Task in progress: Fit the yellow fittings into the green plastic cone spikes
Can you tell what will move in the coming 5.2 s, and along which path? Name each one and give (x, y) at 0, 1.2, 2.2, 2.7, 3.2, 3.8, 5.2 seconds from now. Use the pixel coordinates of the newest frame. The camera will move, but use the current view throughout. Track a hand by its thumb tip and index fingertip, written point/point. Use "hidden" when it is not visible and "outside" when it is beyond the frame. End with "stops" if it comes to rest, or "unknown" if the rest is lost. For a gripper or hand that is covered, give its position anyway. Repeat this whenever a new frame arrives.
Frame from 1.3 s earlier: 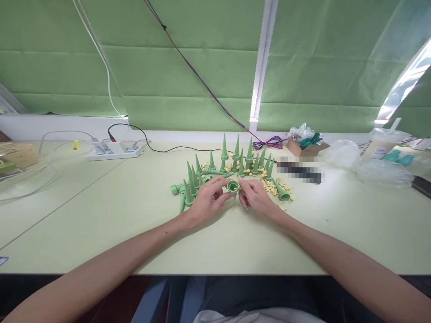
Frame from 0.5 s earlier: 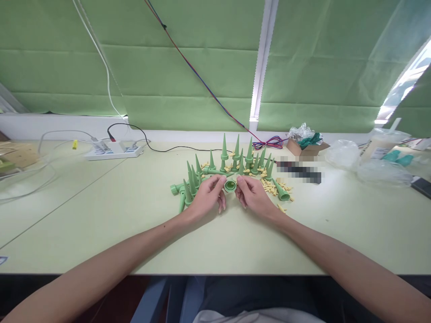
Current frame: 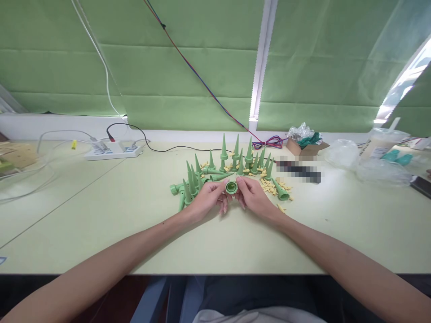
left hand: (231, 179)/(232, 198) (234, 189)/(227, 198) (232, 193)/(233, 193) (231, 193)/(236, 191) (232, 196)/(234, 197) (237, 196)/(232, 200) (237, 193)/(234, 197)
right hand: (236, 178)/(237, 195) (234, 179)/(242, 195) (234, 180)/(247, 197) (234, 179)/(246, 197) (234, 181)/(246, 196) (234, 181)/(240, 199) (233, 185)/(242, 197)

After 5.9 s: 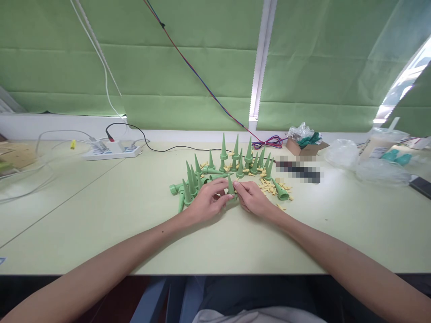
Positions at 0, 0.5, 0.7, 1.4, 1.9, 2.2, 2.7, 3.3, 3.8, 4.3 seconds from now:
left hand: (234, 194)/(226, 204) (232, 185)/(226, 195) (234, 186)/(226, 195) (232, 184)/(224, 194) (232, 183)/(227, 193) (231, 182)/(232, 195) (231, 183)/(230, 199) (231, 183)/(230, 200) (235, 184)/(233, 200) (232, 180)/(229, 197)
right hand: (233, 181)/(242, 199) (232, 181)/(239, 198) (232, 184)/(239, 199) (233, 186)/(242, 197) (233, 188)/(241, 198) (230, 191)/(238, 202) (229, 192)/(234, 202) stops

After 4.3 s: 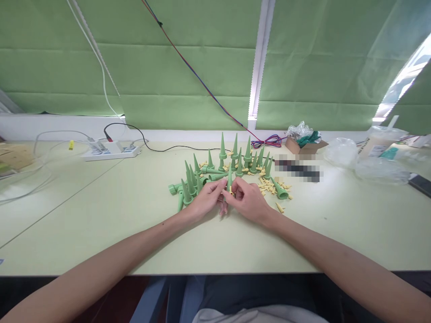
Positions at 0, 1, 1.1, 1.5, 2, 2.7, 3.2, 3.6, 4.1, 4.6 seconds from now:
green plastic cone spike: (230, 181) (227, 184) (227, 184) (224, 184) (223, 184) (223, 182) (224, 190) (220, 192) (220, 188) (223, 184)
left hand: (231, 179)/(228, 196) (232, 187)/(225, 193) (231, 188)/(225, 192) (227, 189)/(222, 190) (228, 190)/(222, 190) (228, 187)/(222, 177) (233, 192)/(229, 191) (230, 189)/(231, 194) (226, 184)/(227, 185) (228, 186)/(223, 173)
right hand: (226, 192)/(237, 195) (241, 175)/(240, 177) (242, 177)/(236, 175) (244, 185)/(232, 178) (241, 185)/(236, 185) (241, 176)/(235, 179) (238, 176)/(236, 180) (235, 178)/(234, 184) (236, 178)/(235, 184) (240, 177)/(239, 183)

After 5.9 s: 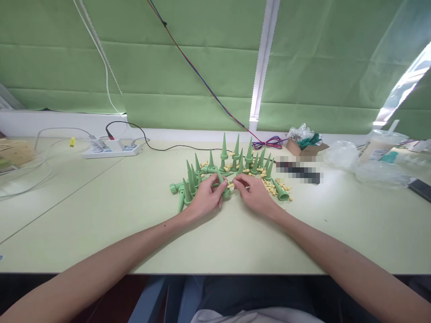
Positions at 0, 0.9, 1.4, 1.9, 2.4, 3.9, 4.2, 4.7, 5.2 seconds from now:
left hand: (230, 181)/(228, 185) (233, 186)/(230, 189) (235, 189)/(230, 191) (236, 190)/(231, 191) (235, 188)/(231, 186) (234, 191)/(230, 192) (231, 187)/(228, 188) (232, 188)/(228, 190) (234, 190)/(232, 192)
right hand: (235, 181)/(232, 187) (234, 183)/(235, 191) (233, 182)/(244, 193) (234, 180)/(246, 194) (234, 180)/(244, 196) (233, 182)/(245, 194) (234, 181)/(237, 190) (234, 184)/(238, 191) (234, 181)/(245, 193)

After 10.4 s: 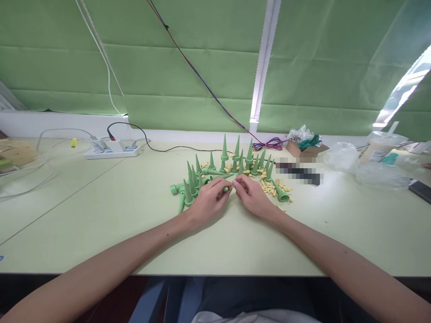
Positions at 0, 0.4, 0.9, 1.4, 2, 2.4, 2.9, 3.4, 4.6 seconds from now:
right hand: (233, 183)/(236, 190) (234, 184)/(238, 191) (235, 183)/(242, 192) stops

